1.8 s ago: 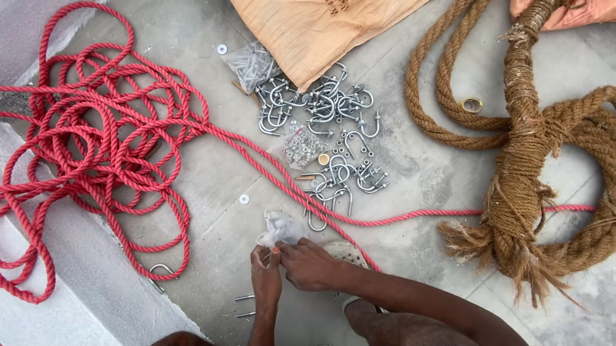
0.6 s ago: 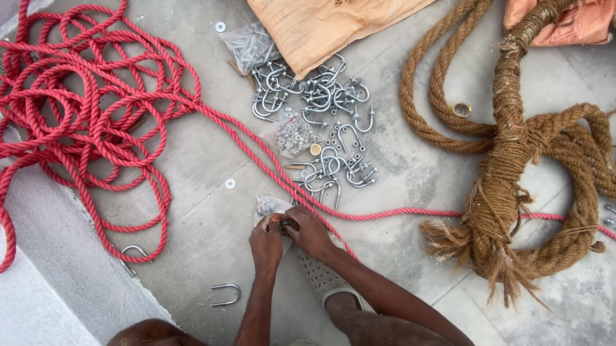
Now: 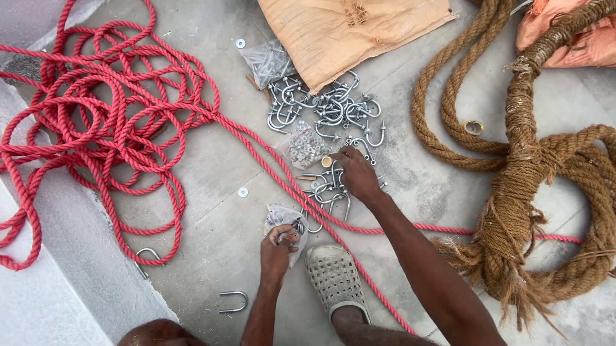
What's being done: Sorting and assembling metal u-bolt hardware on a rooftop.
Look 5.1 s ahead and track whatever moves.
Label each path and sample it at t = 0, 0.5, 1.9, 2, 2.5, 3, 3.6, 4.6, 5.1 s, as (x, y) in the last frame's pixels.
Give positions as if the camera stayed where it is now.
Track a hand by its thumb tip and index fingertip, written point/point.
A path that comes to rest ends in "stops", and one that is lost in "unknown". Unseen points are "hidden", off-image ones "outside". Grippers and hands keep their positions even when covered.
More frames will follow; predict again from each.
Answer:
steel U-bolt: hidden hidden (319, 235) (320, 237) (337, 244) (313, 257) (319, 243) (364, 229) (396, 233)
clear plastic bag of nuts: (304, 148) (304, 148) (304, 148) (304, 148) (304, 148) (304, 148) (304, 148) (304, 148) (324, 139)
left hand: (291, 237)/(292, 229) (293, 231)/(295, 225) (306, 230)/(310, 229) (307, 231)/(311, 229) (296, 239)/(299, 227) (300, 252)/(304, 247) (302, 241)/(315, 237) (295, 238)/(298, 225) (312, 137)/(306, 124)
right hand: (346, 164)/(337, 156) (347, 170)/(344, 165) (332, 245)/(332, 237) (332, 247)/(331, 239) (348, 235)/(341, 233) (326, 262)/(324, 250) (324, 244)/(322, 216) (364, 223)/(354, 221) (393, 224)/(386, 221)

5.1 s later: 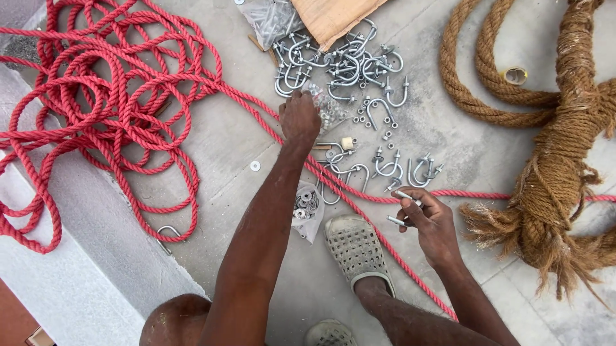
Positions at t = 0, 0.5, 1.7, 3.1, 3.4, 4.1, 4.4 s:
steel U-bolt: (407, 210) (395, 198) (403, 168) (371, 205) (358, 202) (369, 258) (364, 257)
clear plastic bag of nuts: (325, 109) (333, 133) (309, 120) stops
left hand: (314, 107)/(307, 93) (325, 130)/(321, 131) (375, 150)/(379, 137) (344, 185)/(354, 194) (342, 186)/(350, 195) (337, 225)/(339, 193) (325, 216)/(338, 198)
right hand: (404, 200)/(396, 196) (398, 189)/(389, 191) (402, 150)/(396, 161) (370, 209)/(373, 196) (368, 215)/(367, 201) (355, 252)/(353, 271) (355, 250)/(355, 270)

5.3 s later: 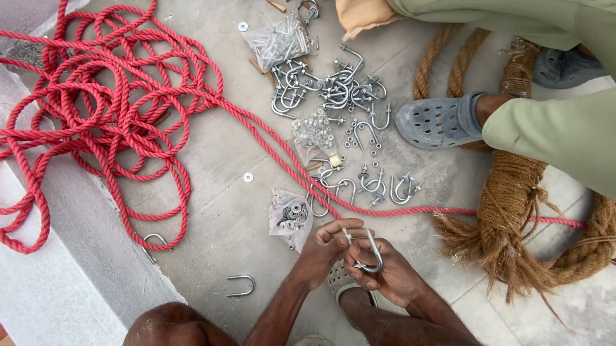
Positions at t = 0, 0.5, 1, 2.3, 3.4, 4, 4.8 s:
steel U-bolt: (365, 252) (360, 252) (394, 229) (400, 230) (359, 253) (329, 255) (353, 245)
left hand: (344, 241)/(362, 226) (332, 234)/(365, 225) (294, 161)/(303, 141) (351, 146)/(358, 136) (328, 221)/(337, 226) (310, 234)/(315, 233) (318, 238)/(321, 219)
right hand: (363, 244)/(358, 262) (354, 249)/(350, 262) (392, 216)/(377, 219) (396, 241)/(399, 229) (360, 246)/(356, 230) (338, 256)/(322, 240) (344, 257)/(343, 267)

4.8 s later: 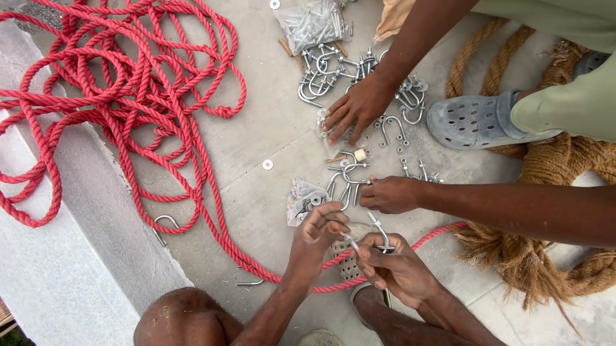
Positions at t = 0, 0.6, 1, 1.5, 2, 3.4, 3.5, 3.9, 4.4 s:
steel U-bolt: (373, 238) (372, 229) (376, 236) (371, 231) (379, 231) (289, 161) stops
steel U-bolt: hidden hidden hidden hidden hidden hidden hidden (364, 169) (342, 220)
left hand: (343, 229)/(342, 209) (353, 234)/(361, 215) (350, 223)/(359, 215) (343, 228)/(355, 211) (346, 224)/(355, 211) (310, 220)/(312, 206) (313, 220)/(314, 203) (317, 211)/(316, 205) (312, 214)/(313, 216)
right hand: (366, 249)/(364, 260) (367, 239)/(362, 249) (372, 247)/(362, 255) (368, 237)/(366, 243) (374, 239)/(372, 243) (350, 161)/(345, 152) (342, 158)/(347, 152) (369, 171)/(375, 166) (344, 234)/(341, 219)

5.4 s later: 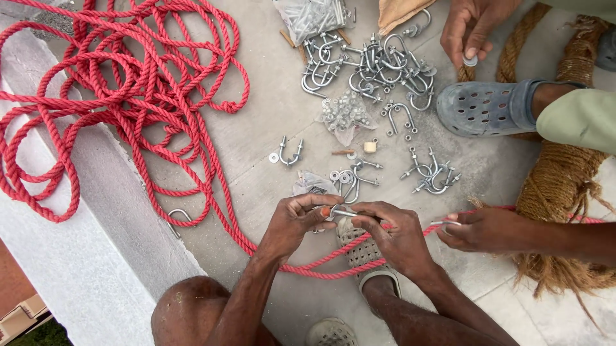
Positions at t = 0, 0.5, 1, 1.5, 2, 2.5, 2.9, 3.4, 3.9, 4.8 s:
steel U-bolt: (345, 213) (352, 223) (367, 215) (357, 212) (346, 207) (357, 199) (353, 200) (347, 200) (353, 202) (363, 212)
left hand: (327, 209)/(336, 202) (352, 220)/(336, 183) (316, 207)/(317, 198) (316, 200)/(317, 189) (316, 194)/(321, 184) (310, 198)/(316, 186) (322, 190)/(323, 183) (338, 196)/(342, 188) (343, 195)/(351, 192) (355, 201)/(351, 204)
right hand: (356, 223)/(353, 207) (349, 233)/(348, 205) (354, 218)/(364, 205) (354, 214)/(357, 203) (354, 211)/(350, 194) (359, 205)/(357, 188) (355, 202)/(355, 189) (354, 205)/(348, 183) (359, 207)/(353, 180) (363, 217)/(356, 206)

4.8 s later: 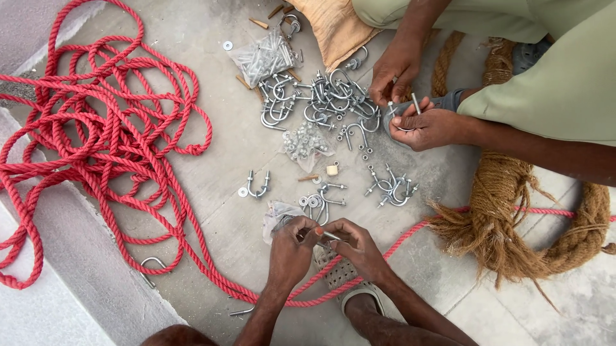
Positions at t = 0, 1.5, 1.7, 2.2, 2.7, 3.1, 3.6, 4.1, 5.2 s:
steel U-bolt: (330, 238) (389, 228) (389, 225) (390, 225) (365, 228) (374, 223) (381, 230) (379, 231) (383, 224)
left hand: (320, 229)/(318, 232) (348, 163)/(351, 151) (361, 178)/(363, 174) (354, 193)/(358, 197) (350, 205)/(351, 215) (352, 212)/(355, 211) (355, 211)/(355, 205) (357, 231)/(362, 214) (355, 186)/(356, 184)
right hand: (331, 243)/(324, 234) (377, 232)/(376, 230) (375, 229)/(374, 227) (379, 226)/(382, 219) (371, 225)/(371, 212) (360, 227)/(362, 225) (371, 235)/(371, 241) (370, 235)/(369, 243) (371, 228)/(371, 234)

